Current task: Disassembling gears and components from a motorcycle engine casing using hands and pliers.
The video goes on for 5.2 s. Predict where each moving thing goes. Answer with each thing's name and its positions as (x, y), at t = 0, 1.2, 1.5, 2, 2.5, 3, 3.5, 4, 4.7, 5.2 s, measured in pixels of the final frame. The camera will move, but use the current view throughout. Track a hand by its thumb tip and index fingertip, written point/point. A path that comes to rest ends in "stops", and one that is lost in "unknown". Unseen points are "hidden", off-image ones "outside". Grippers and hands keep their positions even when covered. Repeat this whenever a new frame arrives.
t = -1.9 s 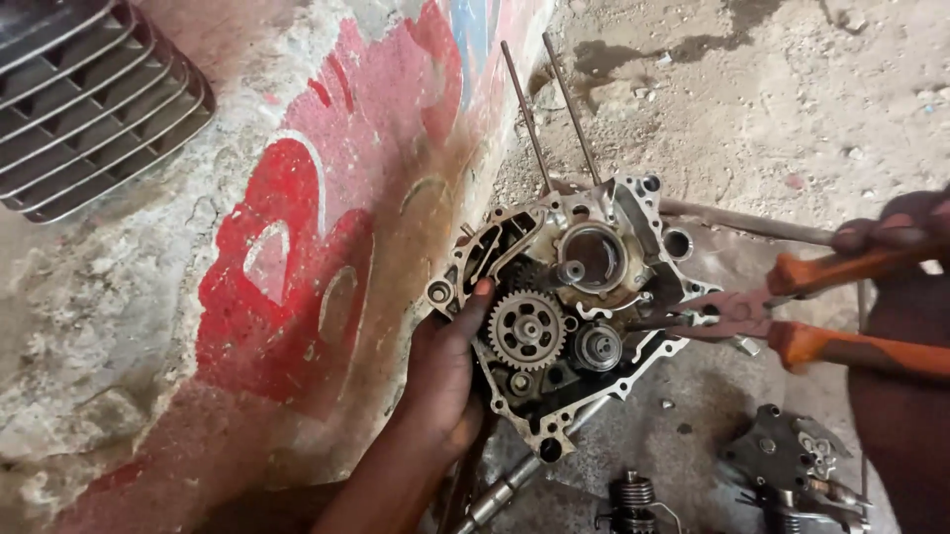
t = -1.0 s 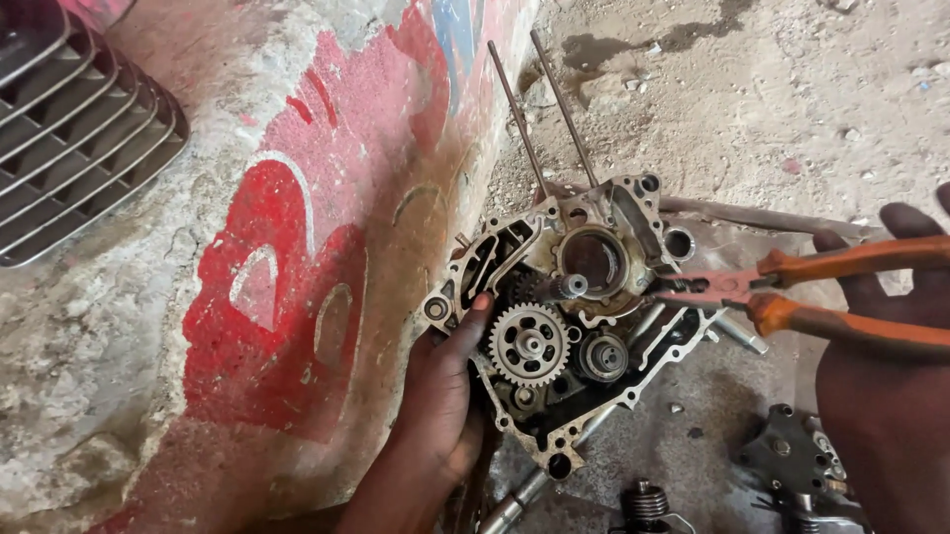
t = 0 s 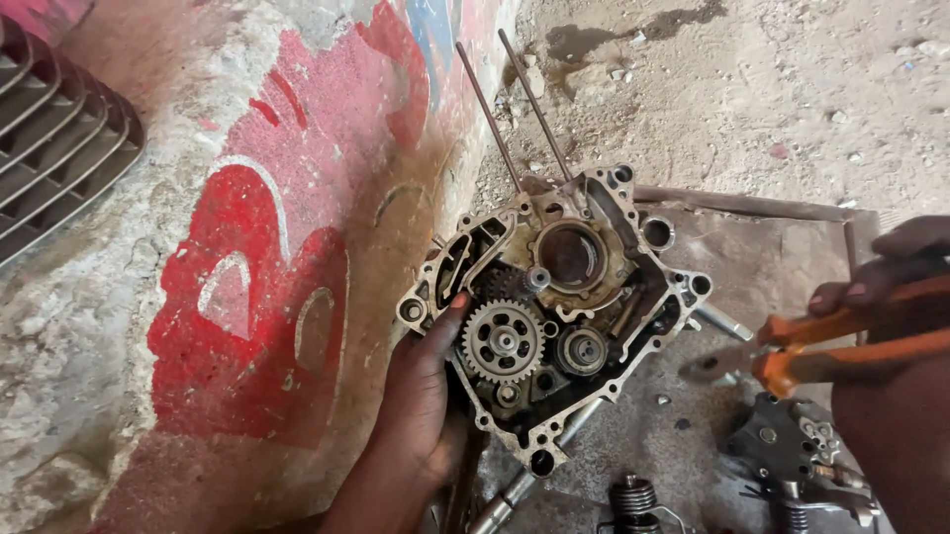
engine casing half with gears: (540, 309) (533, 315) (547, 306) (544, 313) (540, 313) (671, 370) (648, 394) (525, 325) stops
orange-handled pliers: (802, 350) (710, 339) stops
grooved gear shift drum: (582, 350) (571, 346) (583, 341) (581, 346) (578, 347) (722, 412) (696, 433) (562, 353) (566, 358) (569, 362)
left hand: (468, 296)/(483, 290) (454, 303)/(480, 309) (466, 302)/(491, 305) (465, 304)/(492, 309) (464, 305)/(490, 319) (596, 473)/(574, 361) (517, 364)/(573, 418) (446, 322)/(477, 321) (447, 315)/(493, 317) (443, 307)/(500, 312)
right hand: (780, 312)/(861, 268) (657, 366)/(666, 313) (660, 353)/(664, 305) (685, 423)/(686, 409) (592, 379)/(605, 325) (803, 431)/(756, 514) (747, 468)/(666, 456) outside/(726, 521) (526, 371)/(529, 320) (536, 356)/(538, 309)

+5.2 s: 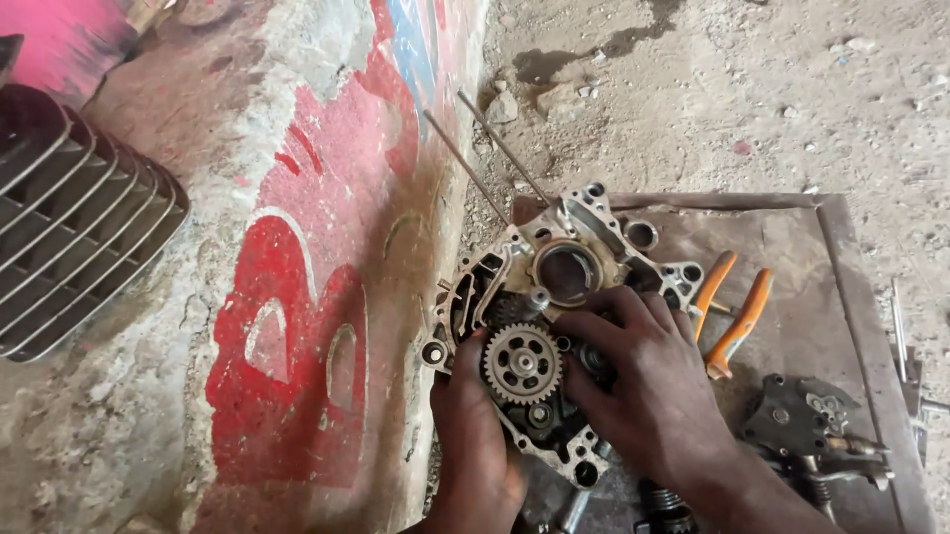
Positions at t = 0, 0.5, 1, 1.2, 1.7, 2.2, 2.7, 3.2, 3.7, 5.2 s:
engine casing half with gears: (557, 329) (568, 329) stops
grooved gear shift drum: (594, 360) (615, 359) (620, 354) (623, 352) (622, 354) (621, 355) (618, 355) (615, 356) (634, 350) (803, 319)
left hand: (472, 322)/(525, 321) (474, 317)/(527, 319) (474, 321)/(522, 323) (477, 326)/(522, 328) (478, 324)/(519, 328) (473, 322)/(510, 326) (477, 315)/(508, 322) (491, 320)/(516, 326) (498, 308)/(518, 316) (503, 320)/(500, 319)
right hand: (563, 358)/(558, 314) (579, 349)/(572, 305) (596, 341)/(585, 298) (590, 347)/(577, 304) (590, 355)/(576, 312) (601, 376)/(583, 332) (629, 375)/(607, 330) (584, 391)/(564, 349) (616, 392)/(594, 347) (605, 376)/(581, 336)

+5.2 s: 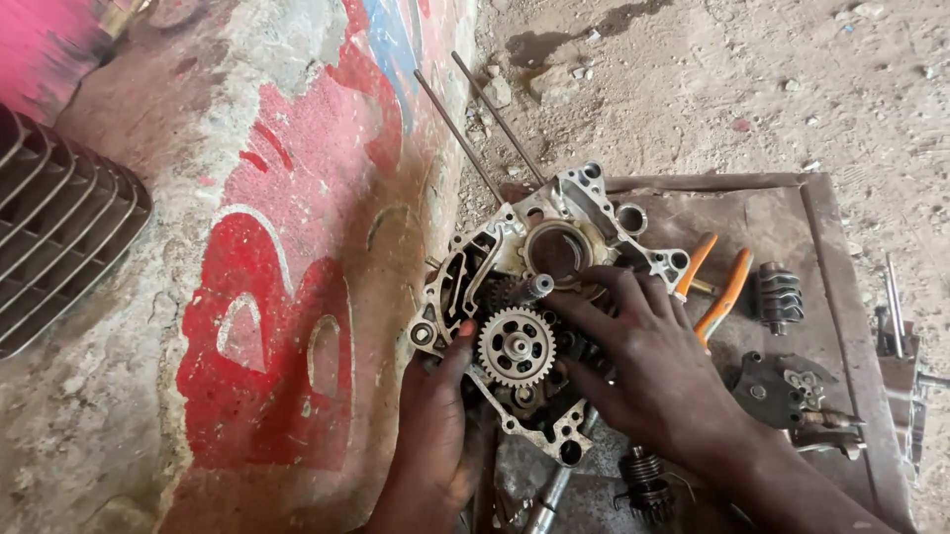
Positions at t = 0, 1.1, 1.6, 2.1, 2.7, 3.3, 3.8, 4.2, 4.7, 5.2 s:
metal shift fork: hidden (611, 309) (697, 362) (653, 405) hidden hidden hidden hidden hidden hidden
left hand: (467, 304)/(472, 304) (495, 294)/(484, 289) (489, 294)/(470, 292) (478, 302)/(451, 300) (474, 317)/(443, 315) (481, 309)/(444, 313) (472, 323)/(439, 327) (471, 325)/(436, 331) (472, 326)/(448, 322) (474, 326)/(431, 335)
right hand: (577, 356)/(553, 318) (614, 355)/(587, 319) (716, 342)/(682, 309) (682, 367)/(654, 343) (590, 377)/(562, 358) (598, 364)/(568, 350) (625, 362)/(595, 351) (607, 397)/(591, 382) (617, 398)/(592, 381) (607, 399)/(588, 383)

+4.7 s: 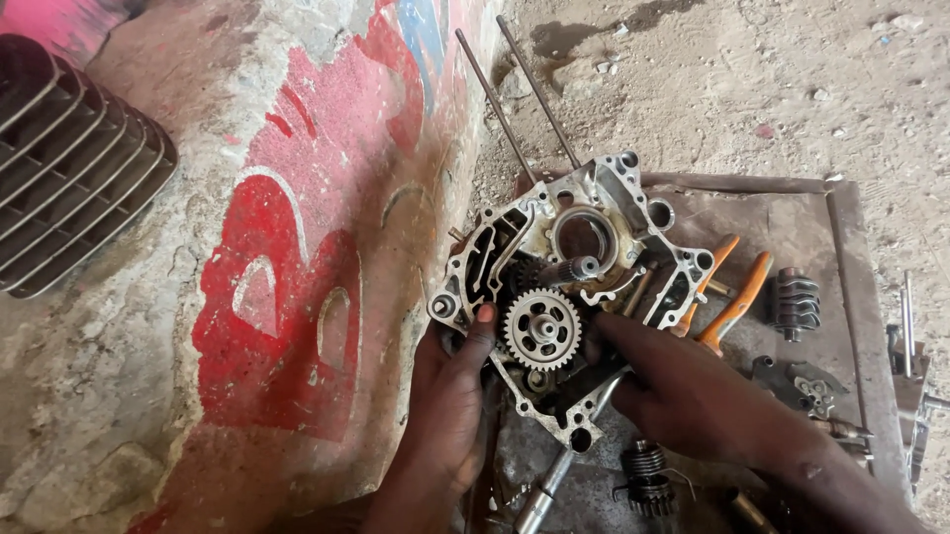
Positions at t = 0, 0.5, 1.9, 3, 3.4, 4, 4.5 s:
left hand: (486, 308)/(459, 305) (488, 309)/(441, 317) (489, 309)/(462, 298) (487, 305)/(442, 313) (487, 306)/(445, 314) (488, 307)/(474, 289) (486, 309)/(470, 283)
right hand: (624, 393)/(601, 374) (614, 393)/(596, 376) (621, 394)/(599, 322) (609, 407)/(590, 317) (619, 409)/(589, 329) (608, 397)/(598, 301) (612, 407)/(584, 312)

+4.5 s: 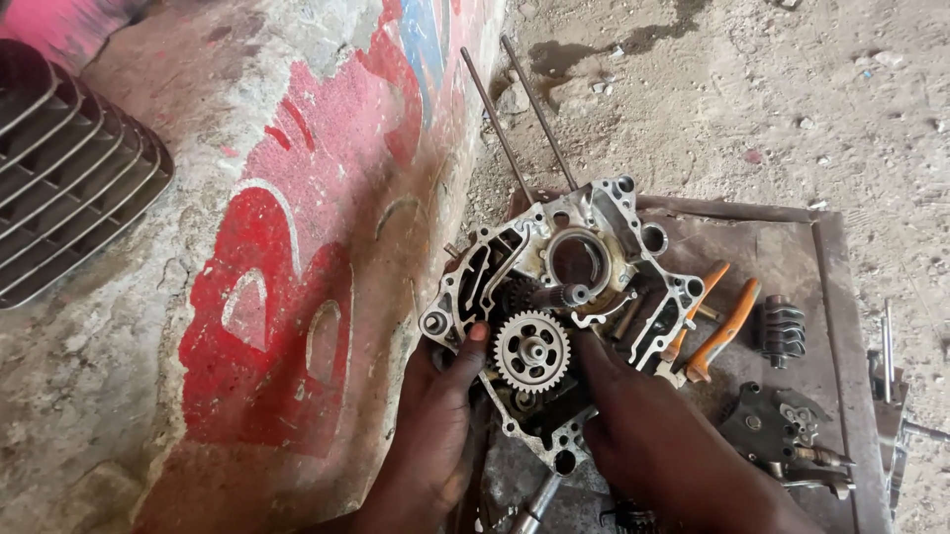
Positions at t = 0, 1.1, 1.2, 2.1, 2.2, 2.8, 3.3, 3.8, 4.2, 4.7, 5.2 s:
gear shift shaft with spring and arm: (781, 475) (781, 475) (781, 475) (781, 475) (781, 475) (772, 499) (716, 430) (703, 494) stops
left hand: (477, 329)/(461, 301) (480, 328)/(470, 296) (480, 326)/(472, 295) (480, 334)/(480, 310) (482, 330)/(483, 307) (484, 334)/(483, 310) (487, 326)/(487, 298) (483, 334)/(483, 309) (484, 334)/(480, 309) (484, 337)/(473, 322) (481, 327)/(441, 334)
right hand: (600, 429)/(574, 332) (601, 410)/(590, 354) (603, 411)/(595, 360) (729, 390)/(744, 406) (753, 409)/(767, 424) (731, 421)/(749, 437) (712, 389)/(734, 405) (802, 447)/(819, 443) (758, 468)/(797, 481) (762, 476)/(782, 486) (716, 396)/(722, 386)

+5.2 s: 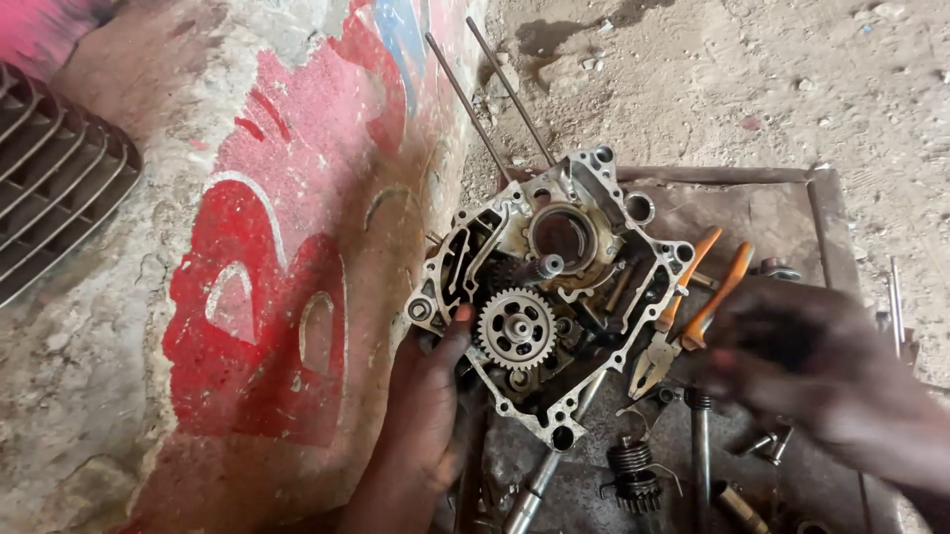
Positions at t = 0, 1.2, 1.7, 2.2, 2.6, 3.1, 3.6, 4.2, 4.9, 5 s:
left hand: (465, 308)/(432, 319) (471, 315)/(444, 309) (468, 316)/(446, 299) (470, 315)/(455, 301) (471, 314)/(447, 307) (469, 316)/(457, 290) (469, 316)/(462, 294) (468, 317)/(454, 296) (471, 315)/(463, 290) (470, 317)/(463, 295)
right hand: (709, 365)/(715, 355) (608, 342)/(602, 331) (603, 346)/(606, 346) (614, 346)/(612, 347) (611, 343)/(610, 339) (607, 356)/(622, 358) (599, 363)/(602, 360) (584, 370)/(578, 366) stops

